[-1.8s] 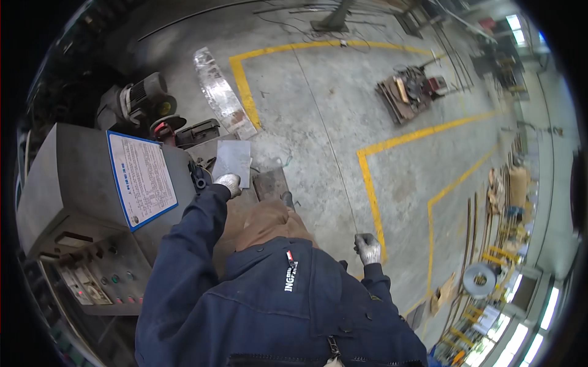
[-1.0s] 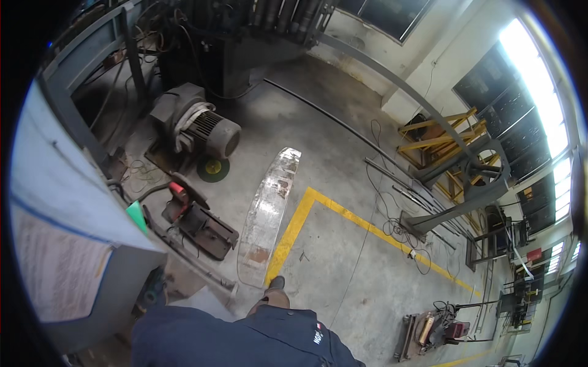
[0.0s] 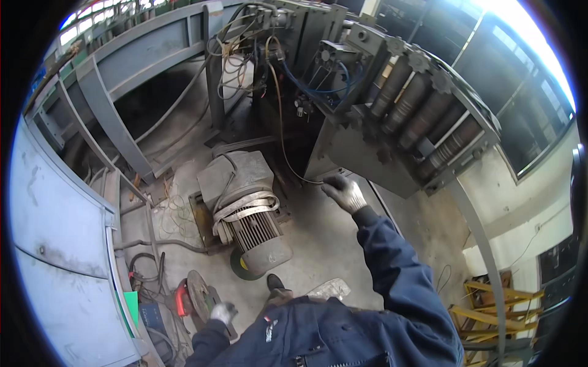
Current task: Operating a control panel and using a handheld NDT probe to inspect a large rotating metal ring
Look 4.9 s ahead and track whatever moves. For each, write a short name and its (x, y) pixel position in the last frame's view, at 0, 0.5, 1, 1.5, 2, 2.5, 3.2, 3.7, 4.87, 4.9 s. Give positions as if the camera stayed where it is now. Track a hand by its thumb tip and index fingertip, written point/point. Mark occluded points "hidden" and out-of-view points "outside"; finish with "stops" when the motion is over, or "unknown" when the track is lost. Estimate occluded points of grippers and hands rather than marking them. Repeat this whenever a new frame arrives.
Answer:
left hand: (237, 313)/(233, 308) (235, 231)/(229, 230) (268, 191)/(260, 196) (265, 179)/(258, 182) (261, 124)/(257, 118) (278, 71)/(277, 58) (244, 80)/(237, 70) (232, 153)/(219, 151) (240, 165)/(231, 162) (239, 167)/(230, 163)
right hand: (324, 188)/(328, 181) (291, 77)/(297, 75) (274, 61)/(284, 56) (276, 64)/(279, 60) (278, 67)/(279, 67) (277, 72)/(273, 74) (286, 67)/(283, 71) (286, 66)/(283, 69) (287, 61)/(285, 66) (286, 61)/(284, 67)

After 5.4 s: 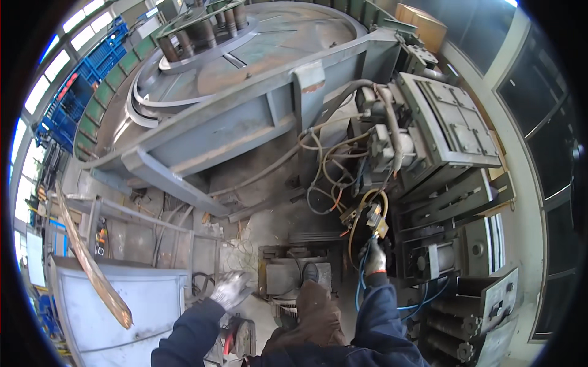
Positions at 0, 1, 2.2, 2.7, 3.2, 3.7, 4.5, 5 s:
left hand: (254, 291)/(252, 276) (376, 220)/(379, 212) (371, 226)/(374, 218) stops
right hand: (376, 237)/(370, 242) (367, 245)/(363, 248) (372, 247)/(365, 255) stops

